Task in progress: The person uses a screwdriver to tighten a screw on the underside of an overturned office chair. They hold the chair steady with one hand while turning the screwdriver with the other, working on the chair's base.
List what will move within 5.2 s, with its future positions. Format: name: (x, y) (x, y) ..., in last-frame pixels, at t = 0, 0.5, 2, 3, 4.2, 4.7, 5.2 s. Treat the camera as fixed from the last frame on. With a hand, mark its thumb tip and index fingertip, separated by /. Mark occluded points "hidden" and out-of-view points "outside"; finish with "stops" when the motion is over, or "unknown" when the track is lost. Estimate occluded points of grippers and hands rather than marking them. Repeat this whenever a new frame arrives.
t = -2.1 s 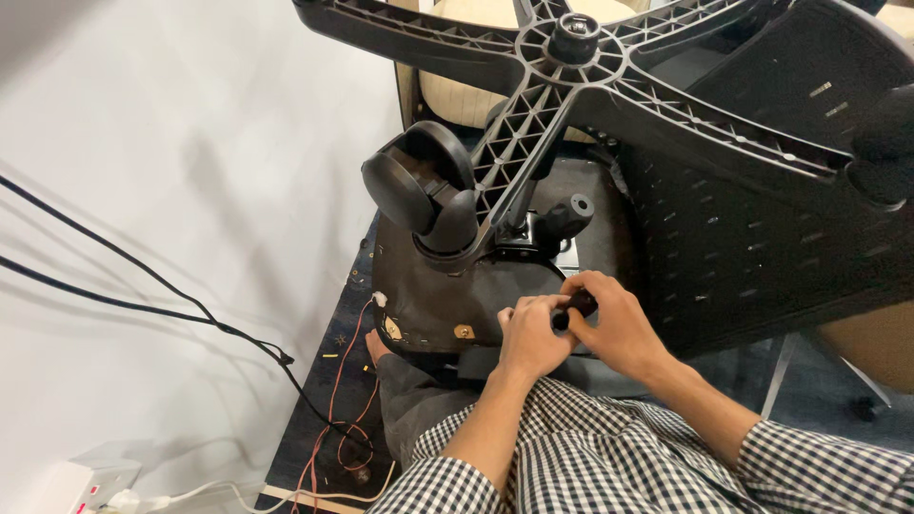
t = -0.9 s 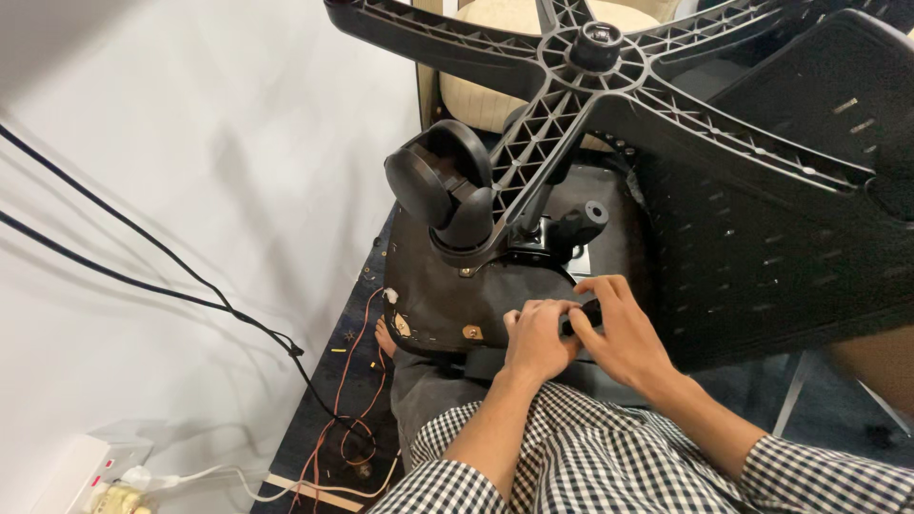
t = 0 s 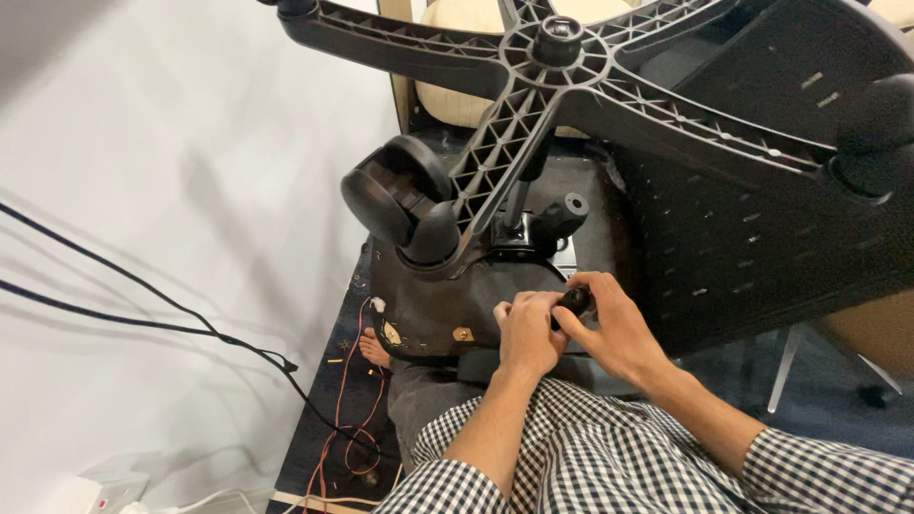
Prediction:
right hand: (561, 313)/(577, 283) (575, 312)/(585, 289) (568, 306)/(565, 289) (573, 317)/(568, 286) (563, 314)/(569, 289) (560, 322)/(555, 295) (572, 324)/(561, 302)

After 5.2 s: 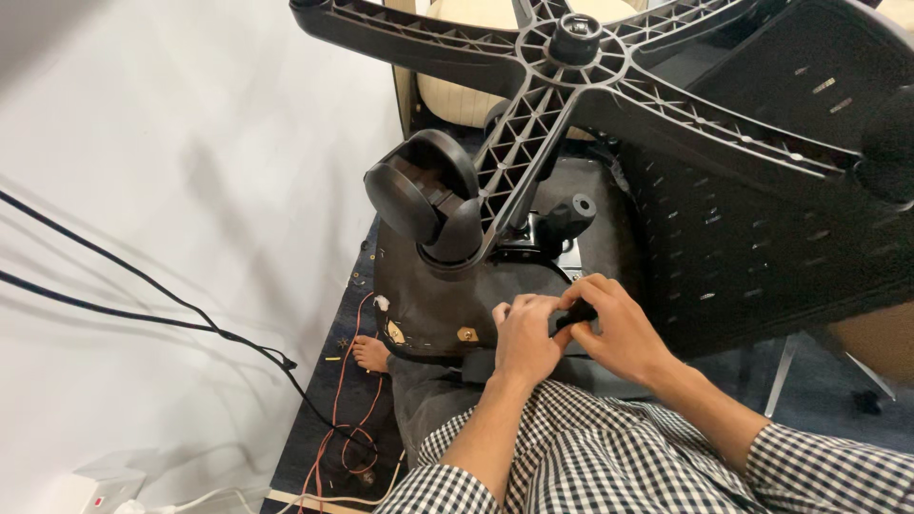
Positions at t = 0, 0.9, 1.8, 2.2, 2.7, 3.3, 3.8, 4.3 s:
right hand: (578, 325)/(566, 303) (571, 324)/(574, 284) (567, 318)/(576, 294) (566, 320)/(569, 290) (574, 321)/(573, 287) (579, 318)/(571, 293) (569, 321)/(567, 298) (573, 314)/(570, 288)

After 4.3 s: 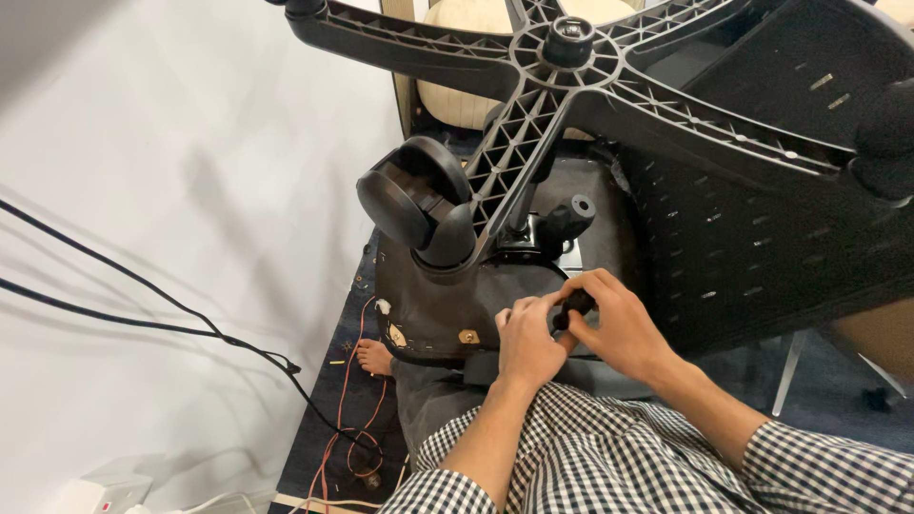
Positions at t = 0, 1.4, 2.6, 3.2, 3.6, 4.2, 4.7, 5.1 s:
right hand: (571, 316)/(567, 289) (572, 315)/(578, 293) (569, 323)/(562, 291) (572, 311)/(569, 286) (576, 312)/(573, 286) (579, 305)/(583, 280) (570, 317)/(565, 288) (569, 316)/(565, 289)

